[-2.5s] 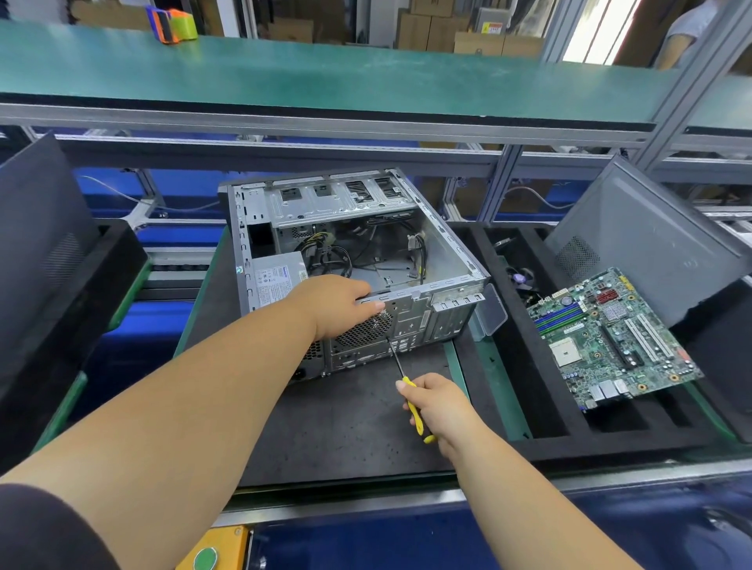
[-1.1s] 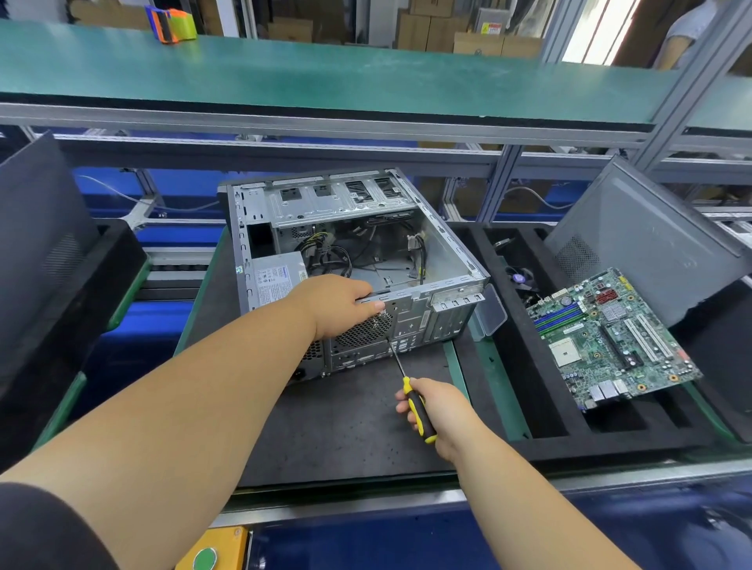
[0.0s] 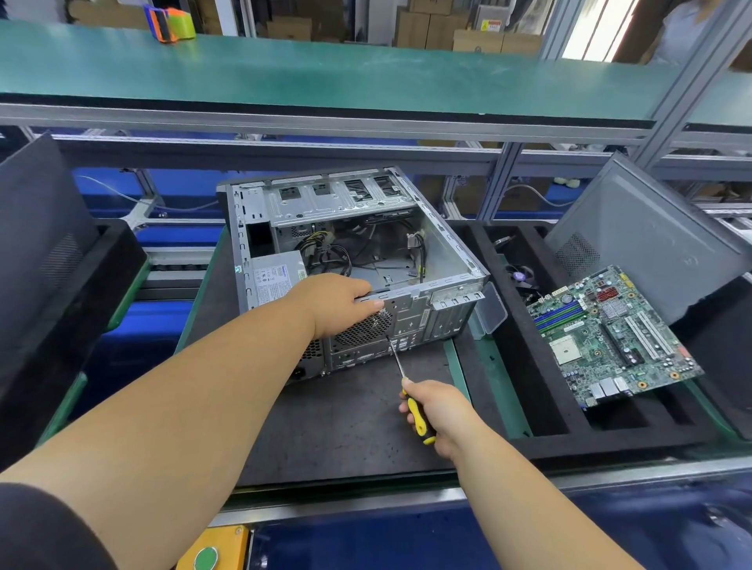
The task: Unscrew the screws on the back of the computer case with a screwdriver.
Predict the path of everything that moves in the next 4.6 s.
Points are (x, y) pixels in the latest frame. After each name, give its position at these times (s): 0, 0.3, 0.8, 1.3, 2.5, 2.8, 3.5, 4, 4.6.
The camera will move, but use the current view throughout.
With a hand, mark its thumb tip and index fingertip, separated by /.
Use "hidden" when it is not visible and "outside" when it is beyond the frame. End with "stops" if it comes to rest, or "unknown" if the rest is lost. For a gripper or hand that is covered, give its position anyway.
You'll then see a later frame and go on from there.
yellow and black screwdriver: (411, 400) (410, 401) (410, 399) (410, 400) (429, 399) (453, 392) (520, 395) (561, 380) (562, 371)
left hand: (380, 298)/(361, 303) (380, 298)/(363, 302) (379, 298)/(361, 304) (380, 298)/(361, 302) (381, 300)/(363, 293) (398, 297)/(395, 276) (410, 388)/(409, 385) (517, 379)/(519, 378) (520, 380)/(517, 380)
right hand: (403, 380)/(400, 398) (396, 382)/(399, 398) (392, 382)/(404, 394) (398, 387)/(401, 398) (415, 384)/(420, 391) (440, 379)/(444, 387) (504, 383)/(508, 393) (546, 365)/(546, 375) (551, 359)/(548, 368)

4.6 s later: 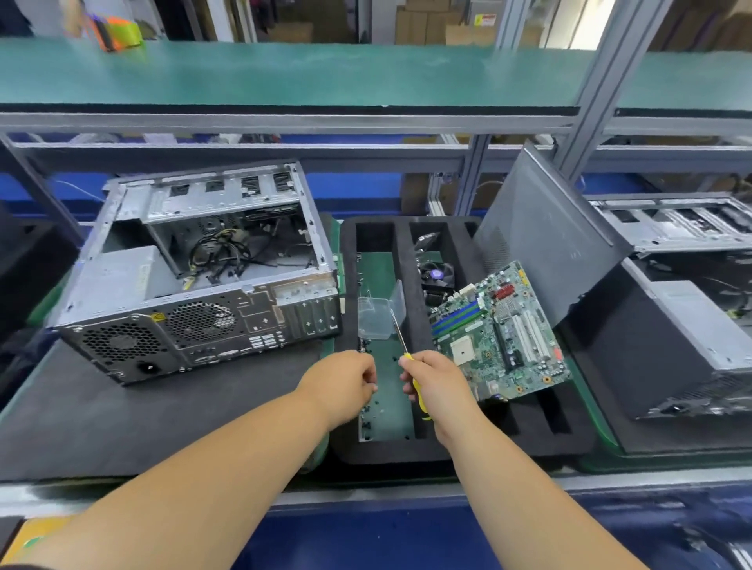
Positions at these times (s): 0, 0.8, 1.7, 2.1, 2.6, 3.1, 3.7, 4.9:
yellow and black screwdriver: (414, 373) (232, 376) (201, 403) (199, 403) (200, 405) (200, 406) (200, 400) (188, 408)
small dark screw: hidden (170, 313) (167, 348) (166, 351) (166, 349) (170, 353) (170, 351) hidden
left hand: (375, 382)/(371, 381) (177, 327)/(174, 329) (183, 296)/(185, 300) (182, 294)/(184, 301) (181, 294)/(180, 302) (180, 294)/(169, 301) (182, 293)/(186, 298) (182, 293)/(175, 300)
right hand: (402, 360)/(400, 369) (223, 382)/(225, 373) (193, 403)/(194, 400) (190, 403)/(192, 398) (191, 402)/(193, 399) (193, 400)/(191, 399) (189, 400)/(195, 394) (170, 392)/(174, 408)

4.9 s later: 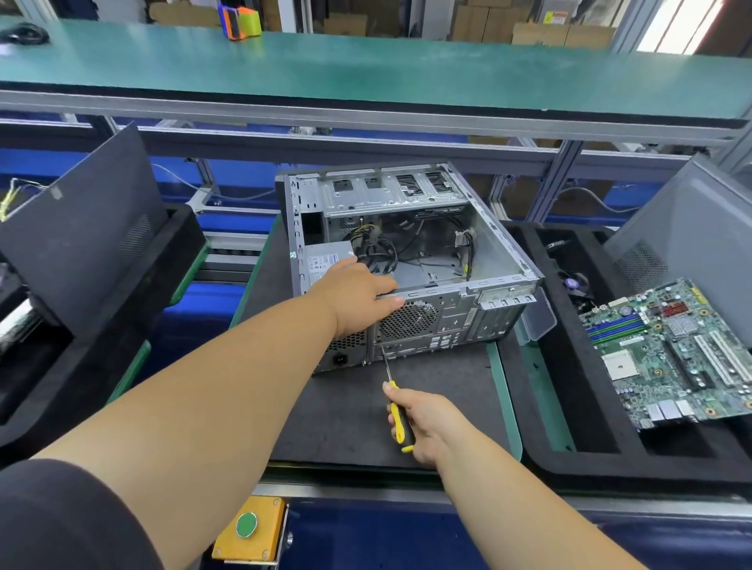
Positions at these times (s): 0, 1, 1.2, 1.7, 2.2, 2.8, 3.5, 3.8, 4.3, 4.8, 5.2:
right hand: (377, 387)/(379, 403) (401, 386)/(377, 405) (399, 384)/(380, 403) (390, 385)/(378, 403) (400, 386)/(376, 402) (388, 387)/(383, 402) (398, 386)/(378, 403) (392, 386)/(376, 402) (387, 387)/(381, 403) (382, 386)/(389, 396) (398, 387)/(376, 405)

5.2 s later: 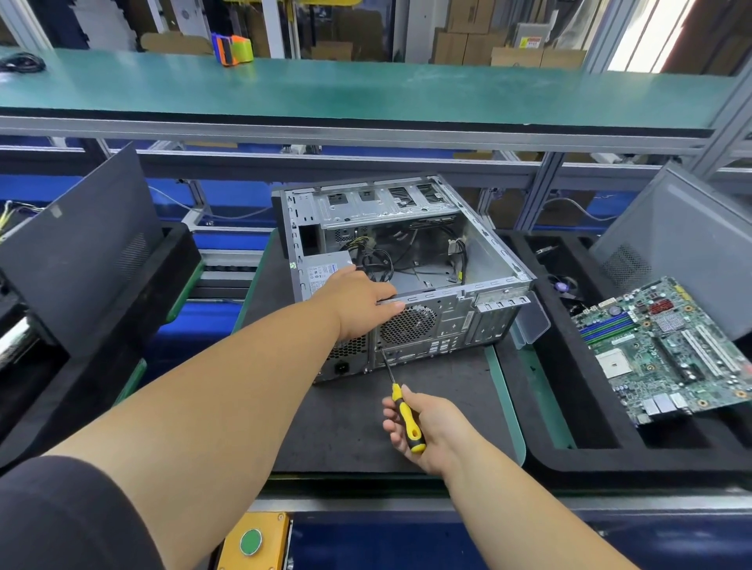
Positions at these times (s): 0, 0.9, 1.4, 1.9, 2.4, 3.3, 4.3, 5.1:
left hand: (401, 297)/(392, 298) (401, 297)/(395, 293) (400, 297)/(390, 301) (400, 297)/(390, 303) (399, 297)/(380, 307) (409, 298)/(382, 310) (413, 299)/(390, 307) (413, 296)/(389, 306)
right hand: (400, 391)/(379, 410) (391, 385)/(396, 403) (395, 391)/(373, 411) (398, 390)/(388, 411) (397, 384)/(380, 401) (396, 392)/(373, 407) (386, 394)/(377, 412) (396, 389)/(384, 404)

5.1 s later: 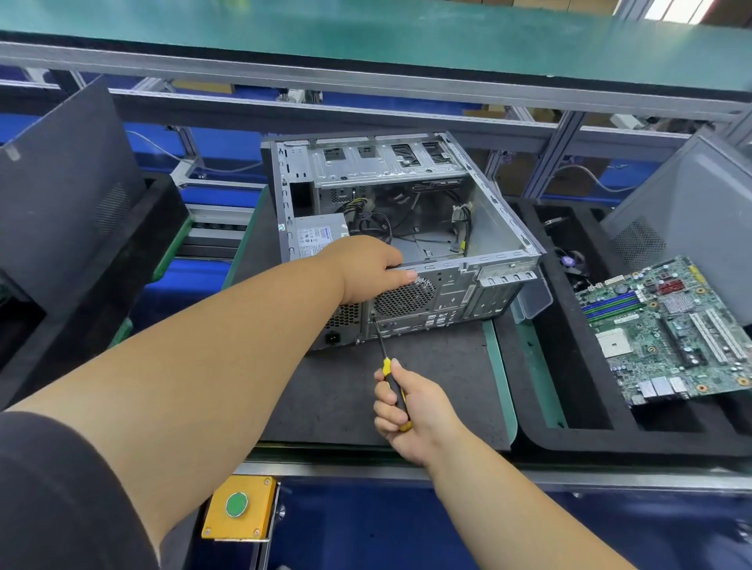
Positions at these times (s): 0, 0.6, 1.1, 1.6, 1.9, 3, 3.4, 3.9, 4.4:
yellow and black screwdriver: (392, 381) (392, 380) (396, 368) (390, 380) (392, 383) (397, 366) (396, 380) (393, 365) (391, 380)
right hand: (389, 363)/(375, 379) (389, 363)/(365, 379) (389, 361)/(384, 388) (389, 367)/(369, 384) (391, 365)/(370, 385) (395, 362)/(400, 382) (397, 367)/(375, 382) (396, 363)/(390, 386) (389, 360)/(373, 384)

